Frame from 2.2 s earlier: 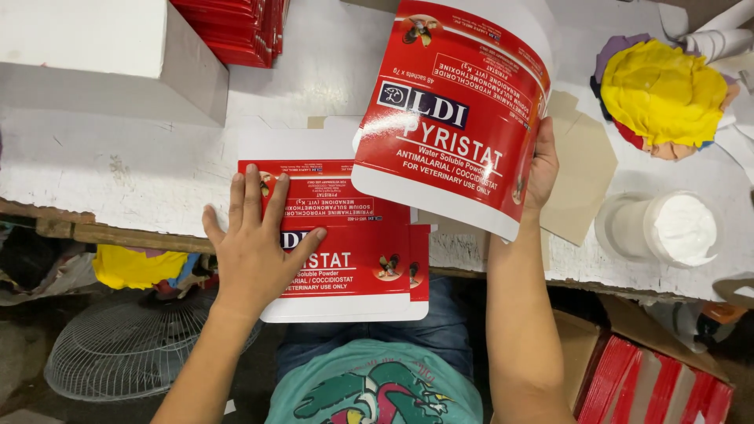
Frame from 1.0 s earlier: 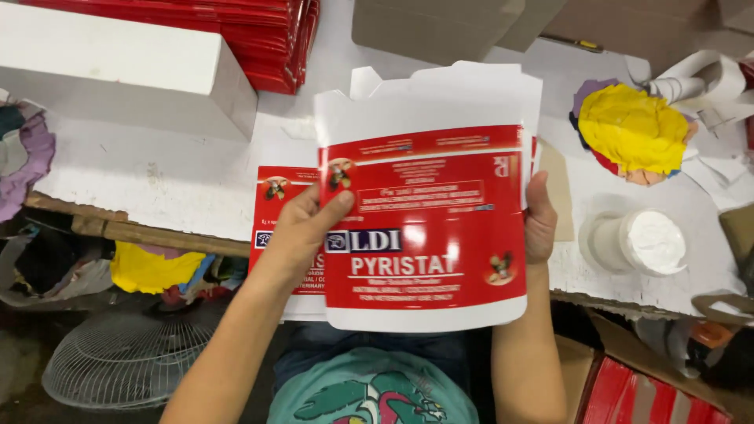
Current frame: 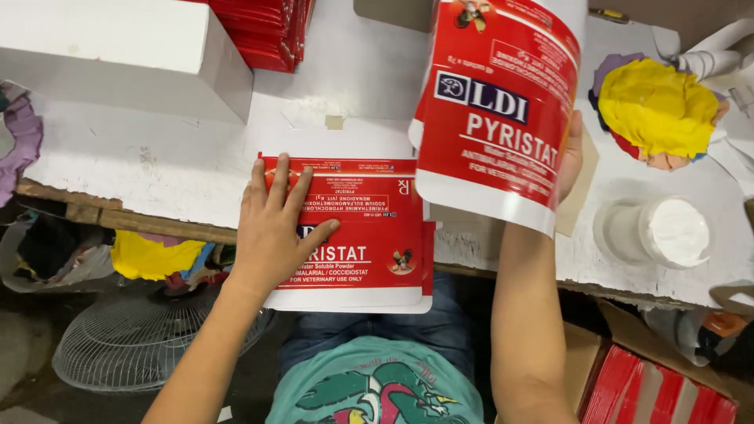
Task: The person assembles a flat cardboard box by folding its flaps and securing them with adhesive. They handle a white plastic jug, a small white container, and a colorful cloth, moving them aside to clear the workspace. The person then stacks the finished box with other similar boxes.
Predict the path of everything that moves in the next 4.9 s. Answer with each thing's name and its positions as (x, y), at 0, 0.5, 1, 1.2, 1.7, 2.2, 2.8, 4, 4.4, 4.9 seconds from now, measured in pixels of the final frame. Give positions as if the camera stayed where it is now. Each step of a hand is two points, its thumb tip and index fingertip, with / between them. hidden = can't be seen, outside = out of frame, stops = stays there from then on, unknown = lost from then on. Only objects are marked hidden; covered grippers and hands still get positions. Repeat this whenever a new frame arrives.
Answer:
bunch of red Pyristat carton blanks: (501, 106) (488, 117) (486, 120) (487, 117) (448, 196) (619, 160) (517, 113) (618, 148) (516, 122) (510, 122)
left hand: (335, 225)/(304, 170) (335, 225)/(306, 169) (335, 228)/(306, 171) (335, 224)/(306, 169) (338, 194)/(351, 177) (292, 195)/(263, 159) (339, 224)/(309, 169) (291, 197)/(270, 169) (334, 222)/(303, 169) (333, 226)/(303, 171)
right hand: (584, 111)/(549, 89) (565, 119)/(533, 103) (566, 121)/(532, 103) (565, 121)/(531, 103) (577, 158)/(535, 141) (681, 163)/(637, 114) (582, 121)/(557, 95) (609, 132)/(581, 114) (600, 121)/(572, 91) (593, 119)/(560, 90)

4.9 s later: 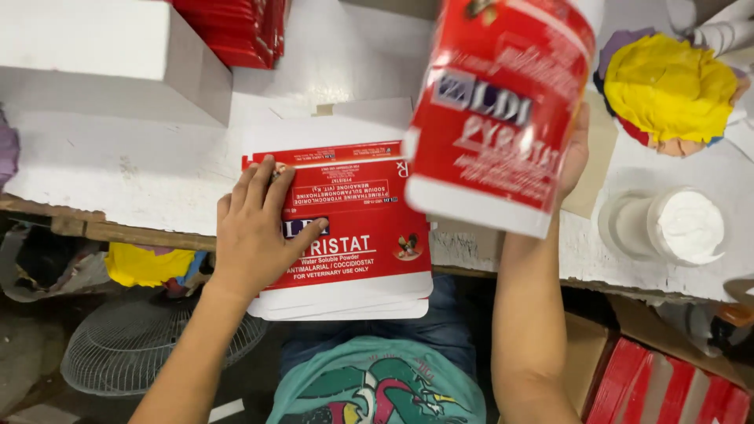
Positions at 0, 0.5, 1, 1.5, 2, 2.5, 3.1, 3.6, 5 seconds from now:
bunch of red Pyristat carton blanks: (501, 106) (503, 159) (566, 83) (486, 99) (491, 105) (492, 101) (391, 174) (354, 184) (352, 189)
stack of flat red Pyristat cartons: (338, 224) (338, 224) (338, 224) (338, 224) (338, 224) (338, 224) (338, 224) (338, 224) (343, 243)
left hand: (319, 222)/(285, 166) (309, 201)/(303, 173) (287, 205)/(263, 162) (307, 208)/(282, 160) (321, 218)/(286, 160) (319, 219)/(285, 162) (302, 200)/(264, 149) (327, 228)/(303, 173) (279, 186)/(284, 140)
right hand: (588, 99)/(552, 69) (567, 129)/(519, 109) (617, 91)/(575, 64) (574, 104)/(538, 84) (576, 105)/(538, 82) (575, 103)/(539, 80) (503, 124)/(462, 115) (445, 159)/(455, 126) (439, 170)/(448, 135)

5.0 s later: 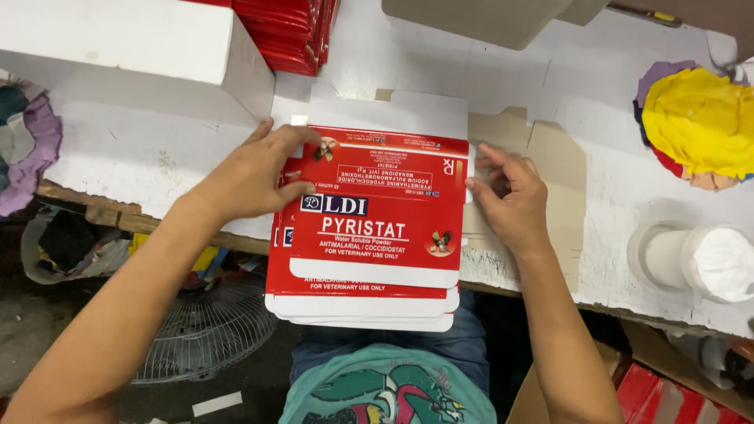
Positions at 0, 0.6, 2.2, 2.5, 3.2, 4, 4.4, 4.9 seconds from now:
bunch of red Pyristat carton blanks: (379, 194) (364, 199) hidden hidden hidden hidden hidden hidden
stack of flat red Pyristat cartons: (365, 247) (367, 229) outside outside hidden hidden hidden hidden
flat red Pyristat carton: hidden hidden hidden hidden hidden (399, 202) (414, 220) (414, 220)
left hand: (307, 186)/(316, 141) (287, 217)/(269, 189) outside outside unknown
right hand: (468, 182)/(481, 147) (532, 194)/(590, 152) outside (743, 130)/outside outside (708, 272)/outside (707, 273)/outside (753, 316)/(740, 273)

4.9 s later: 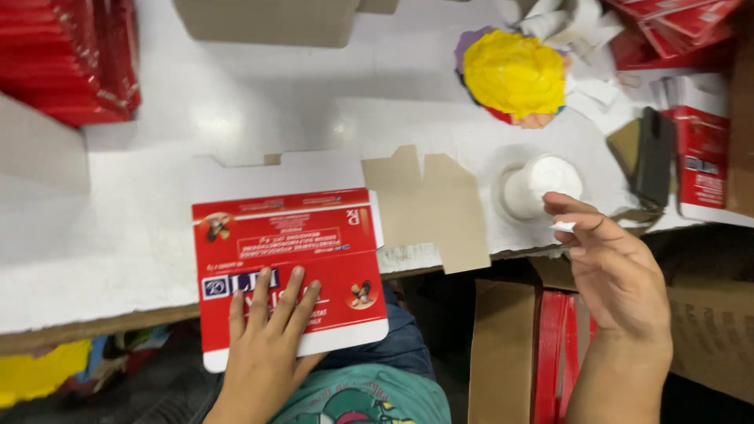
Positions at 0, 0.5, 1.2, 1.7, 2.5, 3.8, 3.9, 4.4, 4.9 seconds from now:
flat red Pyristat carton: (289, 259) (289, 259) (289, 259) (280, 259) (261, 275) (258, 279) (258, 276) (244, 289) (360, 288)
left hand: (323, 353)/(316, 281) (330, 361)/(311, 292) (330, 364)/(310, 290) (315, 353)/(307, 299) (258, 292)/(210, 245) (325, 214)/(295, 192) (336, 204)/(306, 184) (355, 259)/(339, 207) (341, 246)/(327, 201)
right hand: (578, 253)/(560, 221) (395, 221)/(373, 202) (401, 248)/(376, 236) (463, 207)/(473, 163) (369, 237)/(375, 187) (368, 244)/(368, 196) (368, 244)/(368, 195) (369, 211)/(396, 127) unknown

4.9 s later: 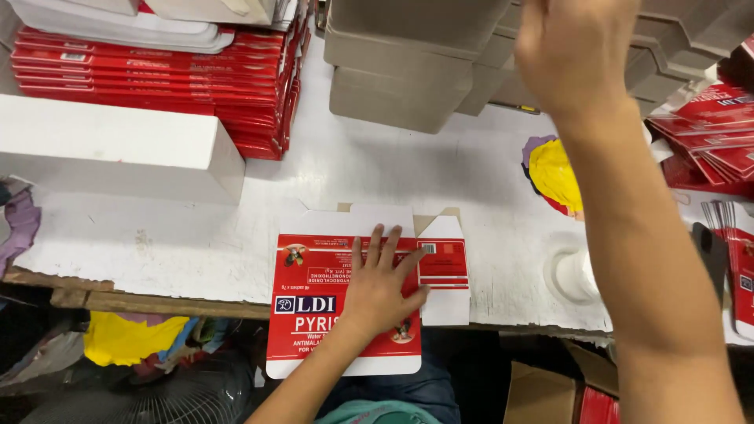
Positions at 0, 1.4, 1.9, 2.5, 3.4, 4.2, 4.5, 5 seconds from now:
left hand: (424, 288)/(420, 249) (387, 412)/(382, 335) (388, 408)/(382, 335) (367, 403)/(381, 335) (345, 335)/(319, 277) (345, 337)/(318, 274) (397, 278)/(377, 255) (432, 322)/(429, 279)

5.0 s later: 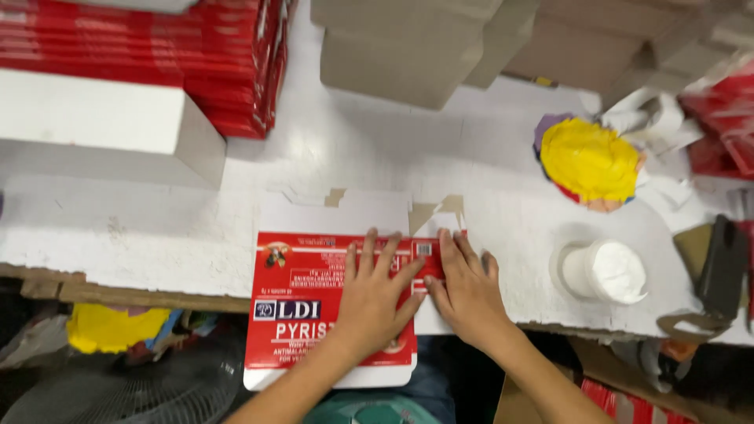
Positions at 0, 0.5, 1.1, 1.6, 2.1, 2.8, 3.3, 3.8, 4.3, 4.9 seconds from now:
flat red Pyristat carton: (335, 292) (436, 312) stops
left hand: (423, 300)/(421, 255) (418, 291)/(414, 251) (276, 280)/(259, 245) (372, 391)/(374, 297) (371, 382)/(372, 294) (384, 410)/(370, 301) (383, 406)/(373, 302) (384, 400)/(368, 304) (386, 400)/(367, 306) (352, 350)/(328, 277)

